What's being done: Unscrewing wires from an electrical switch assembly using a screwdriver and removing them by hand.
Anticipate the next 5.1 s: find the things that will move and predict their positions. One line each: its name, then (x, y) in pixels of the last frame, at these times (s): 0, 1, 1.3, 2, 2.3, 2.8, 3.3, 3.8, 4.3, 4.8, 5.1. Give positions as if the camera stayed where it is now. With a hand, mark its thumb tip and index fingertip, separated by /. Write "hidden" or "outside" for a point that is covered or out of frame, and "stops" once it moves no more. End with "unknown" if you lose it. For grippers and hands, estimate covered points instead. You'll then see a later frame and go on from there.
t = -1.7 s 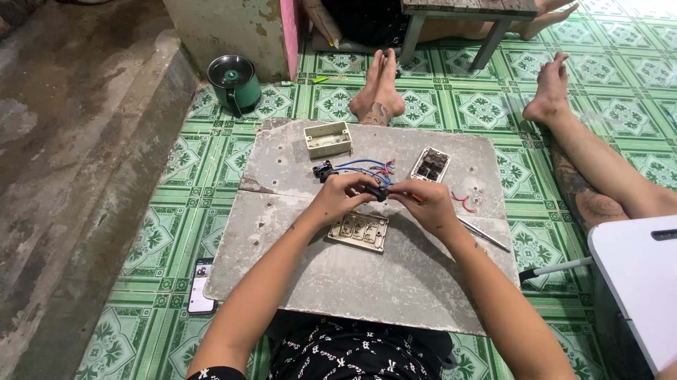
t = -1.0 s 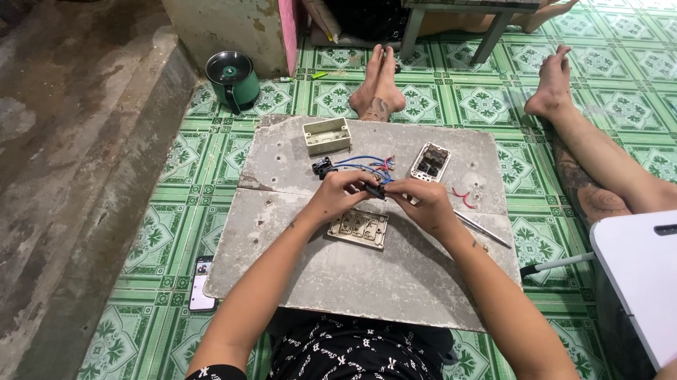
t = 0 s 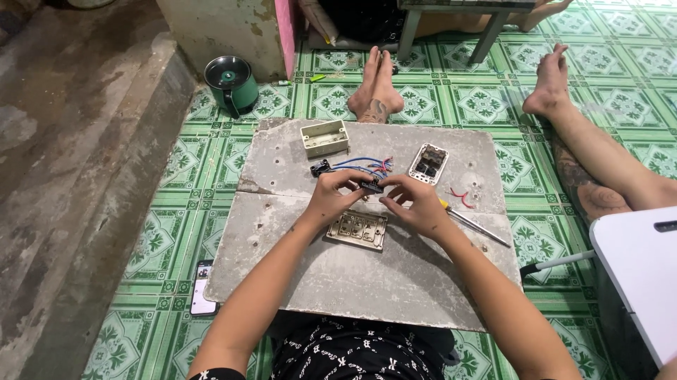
black switch module: (371, 187) (381, 185) (395, 176) (388, 184) (387, 184) (378, 195) (376, 199) (375, 201) (377, 202) (374, 196) (373, 196)
beige plastic switch plate: (357, 230) (357, 230) (357, 230) (357, 229) (364, 226) (360, 196) (363, 192) (366, 193) (367, 196) (376, 196) (375, 198)
left hand: (372, 189)/(374, 177) (371, 186)/(377, 169) (351, 185)/(356, 183) (334, 244)/(351, 208) (342, 240)/(356, 206) (355, 215)/(362, 174) (364, 217)/(368, 172) (367, 219)/(372, 174) (369, 222)/(375, 179) (370, 218)/(375, 176) (371, 206)/(374, 180)
right hand: (383, 201)/(380, 182) (385, 202)/(392, 188) (395, 192)/(406, 179) (388, 202)/(393, 169) (388, 201)/(393, 171) (378, 208)/(379, 182) (371, 212)/(372, 186) (372, 212)/(371, 188) (374, 213)/(372, 192) (374, 207)/(376, 177) (374, 212)/(371, 181)

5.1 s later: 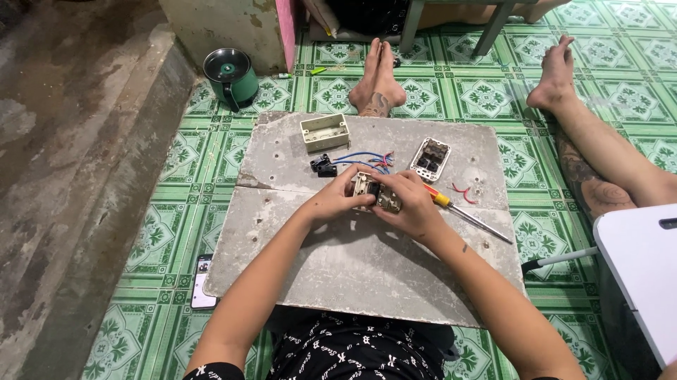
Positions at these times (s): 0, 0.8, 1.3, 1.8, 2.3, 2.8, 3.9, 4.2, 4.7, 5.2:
black switch module: (374, 191) (349, 209) (337, 215) (337, 218) (337, 222) (340, 222) (339, 221) (342, 224) stops
beige plastic switch plate: (377, 193) (359, 215) (352, 226) (353, 229) (350, 230) (352, 230) (351, 229) (355, 229) stops
screwdriver with orange and yellow handle: (453, 207) (453, 207) (453, 207) (453, 207) (453, 207) (453, 207) (453, 207) (446, 205) (481, 152) (428, 171)
left hand: (372, 201)/(375, 175) (350, 215)/(356, 197) (340, 229)/(347, 209) (341, 226)/(346, 208) (337, 242)/(344, 206) (334, 238)/(342, 210) (333, 240)/(341, 210) (338, 243)/(346, 210) (352, 206)/(360, 194) (401, 187)/(408, 179)
right hand: (375, 207)/(372, 175) (391, 188)/(387, 177) (385, 188)/(382, 183) (358, 191)/(356, 185) (357, 187)/(359, 184) (355, 200)/(350, 196) (381, 202)/(375, 191) (416, 197)/(421, 180) (527, 113)/(526, 101) (464, 139)/(453, 140)

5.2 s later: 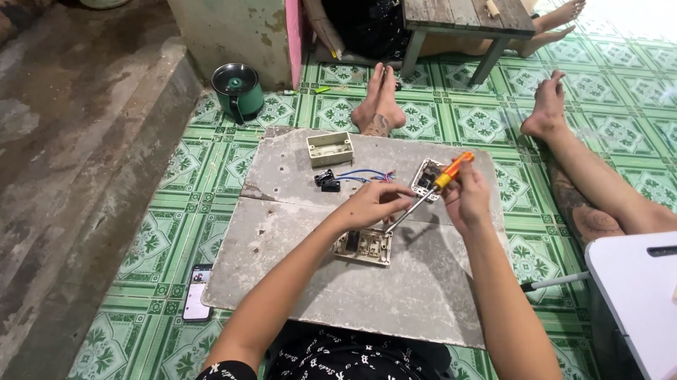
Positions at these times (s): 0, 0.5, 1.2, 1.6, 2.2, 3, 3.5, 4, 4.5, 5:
screwdriver with orange and yellow handle: (434, 190) (411, 195) (396, 180) (395, 181) (394, 175) (390, 176) (406, 197) (365, 203) stops
left hand: (407, 204)/(414, 197) (395, 206)/(400, 218) (352, 158)/(350, 155) (348, 157)/(343, 154) (346, 157)/(340, 155) (362, 162)/(357, 160) (351, 257)/(359, 219) (355, 260)/(357, 229) (354, 255)/(358, 228) (354, 254)/(358, 226)
right hand: (467, 161)/(456, 162) (441, 171)/(433, 167) (435, 179)/(440, 173) (434, 181)/(436, 175) (428, 183)/(433, 175) (420, 190)/(433, 180) (413, 178)/(427, 142) (358, 187)/(354, 149) stops

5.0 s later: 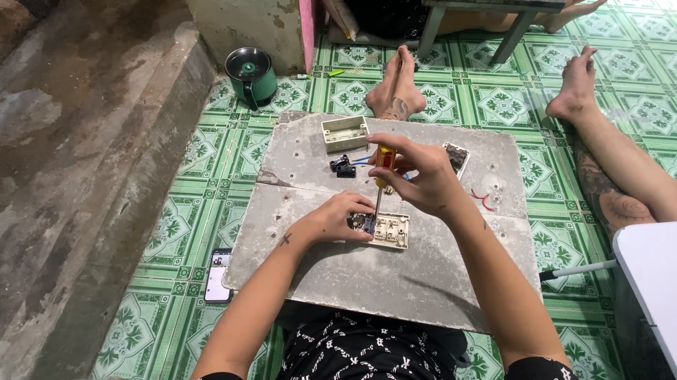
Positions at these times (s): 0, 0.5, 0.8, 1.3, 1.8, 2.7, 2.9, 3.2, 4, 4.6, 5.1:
right hand: (373, 171)/(368, 136) (375, 163)/(374, 129) (379, 159)/(368, 132) (373, 166)/(371, 143) (375, 161)/(368, 142) (377, 160)/(374, 135) (379, 158)/(368, 126) (379, 157)/(365, 141) (381, 163)/(365, 137) (374, 169)/(370, 140) (375, 166)/(366, 139)

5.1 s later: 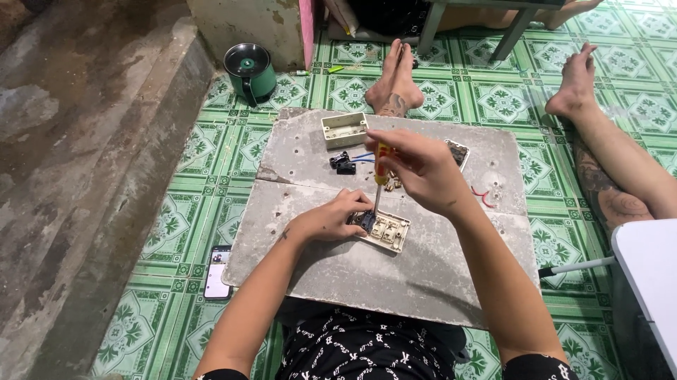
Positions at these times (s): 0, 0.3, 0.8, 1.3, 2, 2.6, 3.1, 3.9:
right hand: (374, 162)/(364, 135) (371, 163)/(374, 132) (377, 162)/(370, 133) (375, 164)/(365, 130) (380, 168)/(369, 147) (382, 175)/(362, 150) (379, 168)/(368, 140) (384, 173)/(376, 148)

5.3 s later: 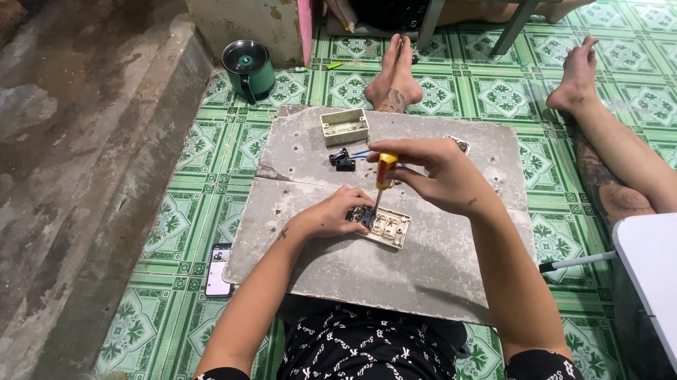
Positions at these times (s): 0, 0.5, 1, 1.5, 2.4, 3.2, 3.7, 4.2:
screwdriver with orange and yellow handle: (380, 190) (384, 189) (383, 187) (385, 185) (433, 146) (431, 175) stops
left hand: (367, 235)/(371, 207) (366, 234)/(372, 206) (367, 234)/(373, 207) (367, 235)/(372, 208) (368, 227)/(378, 200) (364, 227)/(385, 203) stops
right hand: (384, 176)/(368, 146) (383, 181)/(379, 151) (376, 174)/(382, 141) (379, 163)/(383, 134) (448, 164)/(460, 152) (442, 198)/(439, 182) (438, 198)/(435, 182) (428, 192)/(427, 178)

